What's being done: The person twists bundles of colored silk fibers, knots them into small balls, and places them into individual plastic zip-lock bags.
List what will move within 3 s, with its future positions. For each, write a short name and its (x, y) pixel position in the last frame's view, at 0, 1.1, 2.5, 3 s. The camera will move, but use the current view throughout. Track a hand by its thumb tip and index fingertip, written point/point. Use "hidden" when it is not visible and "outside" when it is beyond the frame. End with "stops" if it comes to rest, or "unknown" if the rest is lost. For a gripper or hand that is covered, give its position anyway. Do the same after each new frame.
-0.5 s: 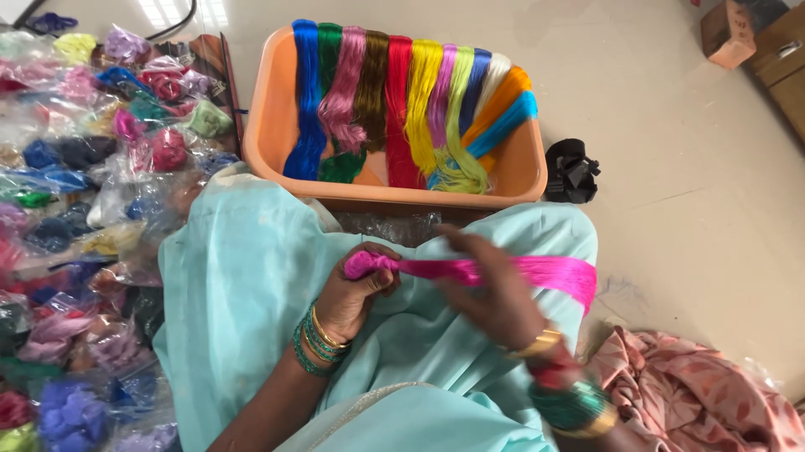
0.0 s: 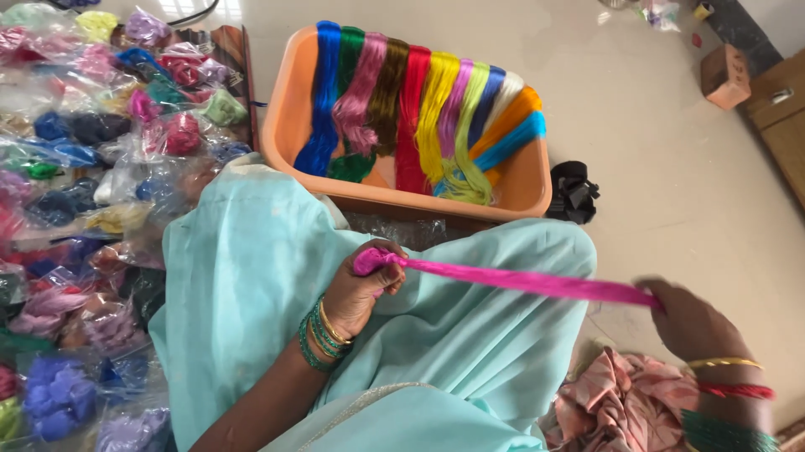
bright pink silk fiber bundle: (503, 279) (480, 281) (483, 275) (479, 283)
right hand: (649, 300)/(636, 281) (629, 291)/(616, 254) (598, 295)/(584, 280) (479, 293)/(481, 232)

